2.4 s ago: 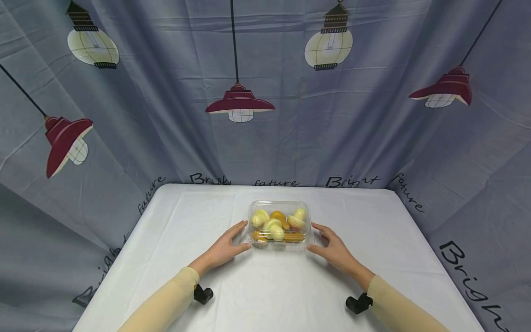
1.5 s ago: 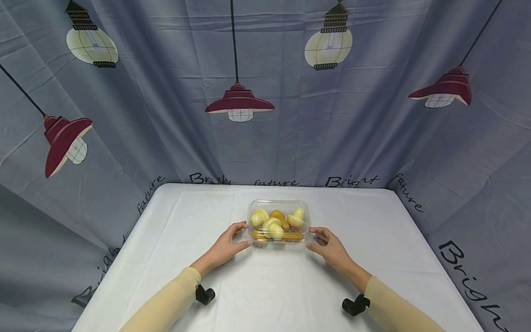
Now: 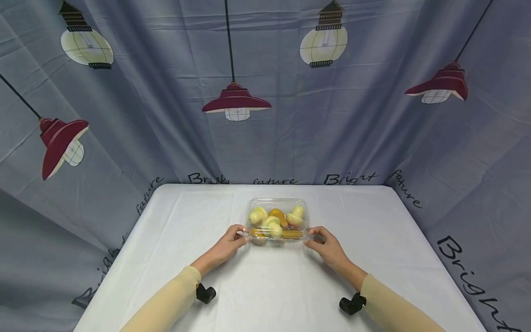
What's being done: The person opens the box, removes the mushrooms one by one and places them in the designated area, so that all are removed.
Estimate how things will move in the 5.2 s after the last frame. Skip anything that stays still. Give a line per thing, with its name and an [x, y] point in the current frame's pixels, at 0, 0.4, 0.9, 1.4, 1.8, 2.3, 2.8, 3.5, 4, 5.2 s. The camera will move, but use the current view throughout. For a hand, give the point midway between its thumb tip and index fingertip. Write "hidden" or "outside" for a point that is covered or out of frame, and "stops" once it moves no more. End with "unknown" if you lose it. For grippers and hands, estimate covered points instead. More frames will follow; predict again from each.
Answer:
left hand: [253, 237] [247, 237] [249, 225] stops
right hand: [313, 239] [312, 240] [310, 240] [310, 240] [310, 239] [309, 239] [312, 237] [322, 221] [316, 217] [317, 202]

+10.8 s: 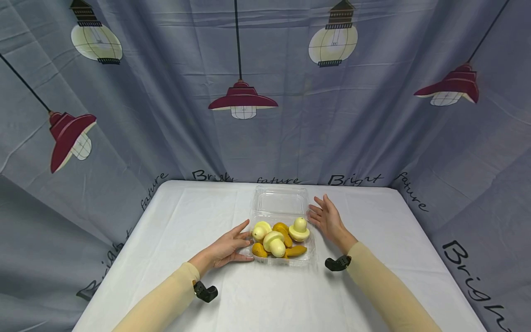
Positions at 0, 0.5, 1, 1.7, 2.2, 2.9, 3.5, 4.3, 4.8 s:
right hand: [324, 196] [328, 196] [332, 194] [324, 193] [310, 197] [292, 210] [278, 227] [276, 237] [275, 241]

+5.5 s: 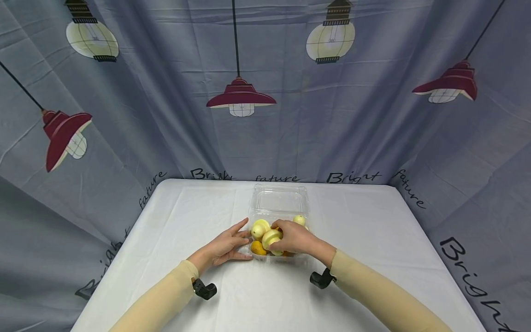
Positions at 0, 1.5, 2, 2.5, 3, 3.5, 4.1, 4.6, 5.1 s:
cream mushroom with reddish cap: [273, 241] [288, 216] [308, 206] [325, 203] [333, 205] [336, 206] stops
right hand: [275, 240] [293, 213] [313, 202] [332, 199] [340, 202] [344, 203] stops

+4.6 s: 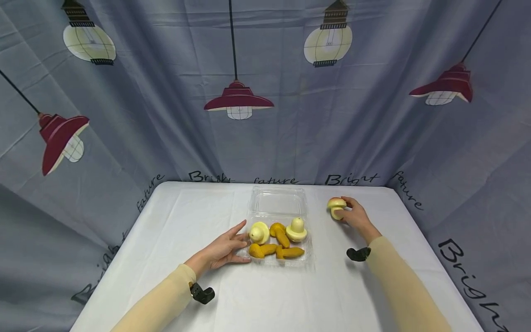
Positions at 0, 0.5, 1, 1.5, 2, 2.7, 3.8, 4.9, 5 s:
right hand: [346, 205] [344, 203] [344, 203] [343, 203] [342, 203] [343, 203] [350, 193] [313, 198] [312, 199]

